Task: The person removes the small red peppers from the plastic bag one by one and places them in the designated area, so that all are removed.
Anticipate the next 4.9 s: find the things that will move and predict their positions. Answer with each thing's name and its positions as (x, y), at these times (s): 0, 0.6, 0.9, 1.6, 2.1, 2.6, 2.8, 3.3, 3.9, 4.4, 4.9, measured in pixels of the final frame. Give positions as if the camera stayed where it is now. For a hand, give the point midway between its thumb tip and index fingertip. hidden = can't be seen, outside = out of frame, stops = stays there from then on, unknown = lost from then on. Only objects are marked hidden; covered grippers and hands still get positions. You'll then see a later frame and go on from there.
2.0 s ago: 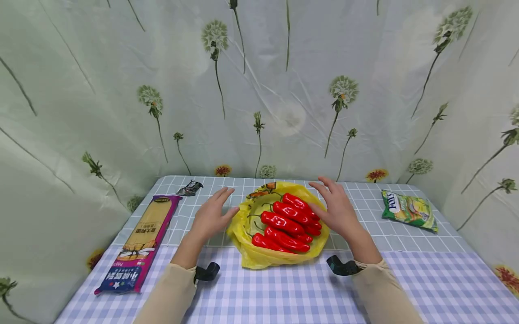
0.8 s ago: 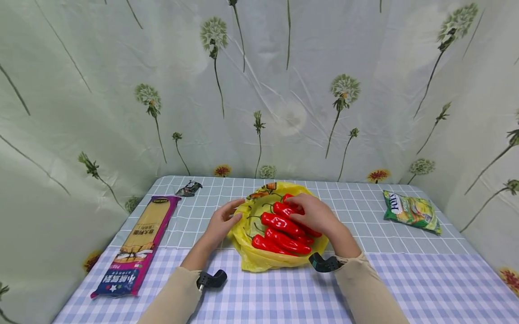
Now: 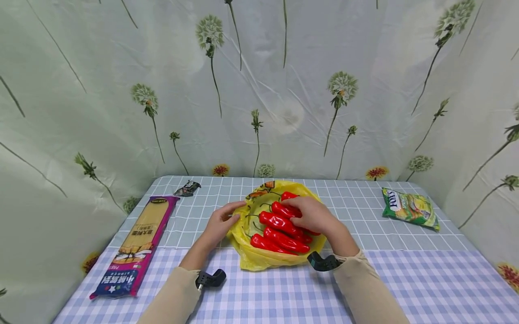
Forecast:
small red pepper: (285, 211) (286, 209) (290, 199) (317, 175) (328, 180) (330, 188) (331, 191) (331, 196) stops
right hand: (283, 215) (287, 209) (292, 198) (319, 180) (326, 183) (327, 191) (328, 194) (329, 200) (328, 204) (329, 205) (329, 193)

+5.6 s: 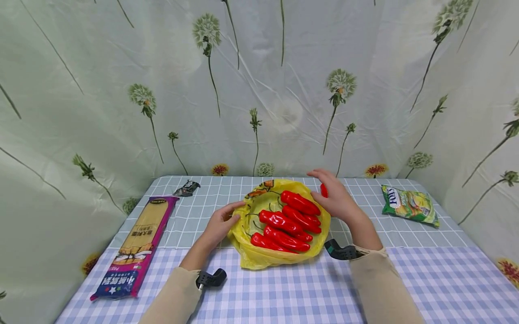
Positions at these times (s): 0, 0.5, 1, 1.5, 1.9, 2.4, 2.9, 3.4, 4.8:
small red pepper: (281, 221) (281, 221) (281, 221) (279, 220) (279, 221) (280, 219) (282, 204) (294, 191) (332, 183)
right hand: (308, 185) (291, 199) (278, 214) (273, 221) (272, 224) (274, 221) (279, 207) (292, 193) (334, 184)

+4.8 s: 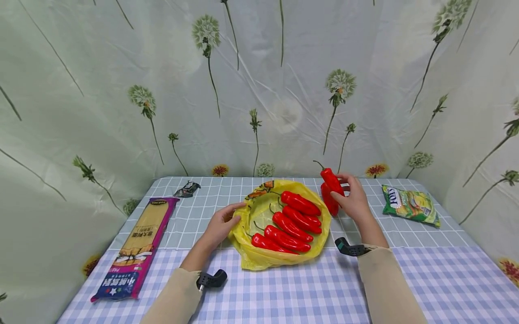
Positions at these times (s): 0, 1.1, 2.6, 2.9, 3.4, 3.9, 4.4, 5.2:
small red pepper: (332, 183) (344, 192) (341, 199) stops
right hand: (334, 184) (346, 195) (341, 186) (333, 180) (311, 183) (297, 195) (296, 201) (295, 206)

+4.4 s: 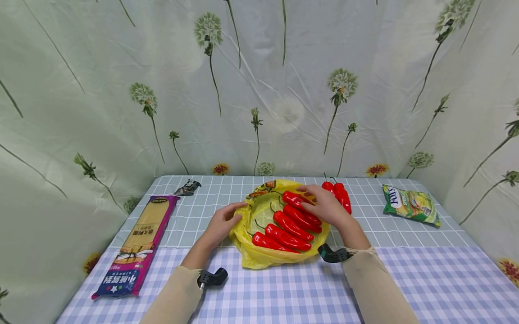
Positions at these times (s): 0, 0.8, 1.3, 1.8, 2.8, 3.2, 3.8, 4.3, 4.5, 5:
small red pepper: (297, 201) (297, 201) (296, 201) (296, 196) (312, 179) (324, 174) (338, 176) (347, 180) (349, 182) (354, 189)
right hand: (297, 200) (296, 205) (296, 207) (294, 201) (312, 182) (324, 177) (339, 177) (348, 182) (351, 184) (353, 191)

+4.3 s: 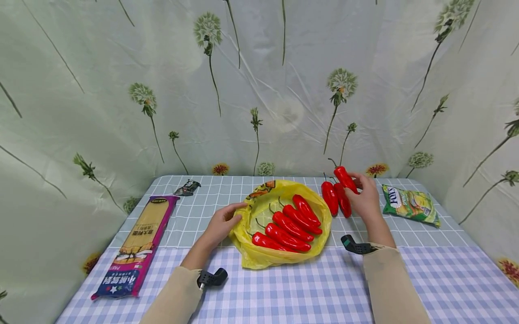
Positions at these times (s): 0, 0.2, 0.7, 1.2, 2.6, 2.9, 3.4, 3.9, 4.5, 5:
small red pepper: (346, 180) (349, 182) (353, 189) (352, 192) (343, 200) (342, 199) stops
right hand: (348, 181) (351, 184) (353, 191) (351, 194) (341, 199) (342, 195) (335, 187) (324, 184) (311, 193) (302, 202)

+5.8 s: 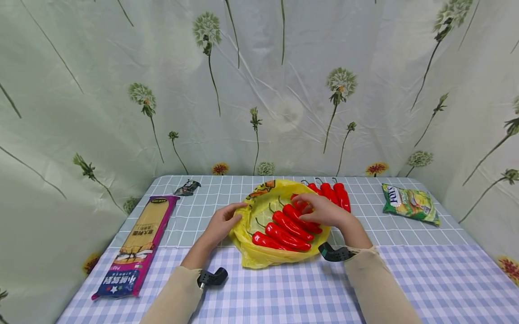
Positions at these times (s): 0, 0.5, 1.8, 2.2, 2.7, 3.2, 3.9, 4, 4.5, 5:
small red pepper: (301, 219) (298, 217) (298, 204) (300, 197) (306, 189) (313, 185) (325, 183) (326, 183) (333, 181) (340, 180)
right hand: (294, 212) (292, 218) (294, 206) (297, 199) (305, 191) (314, 187) (325, 185) (327, 186) (334, 184) (340, 181)

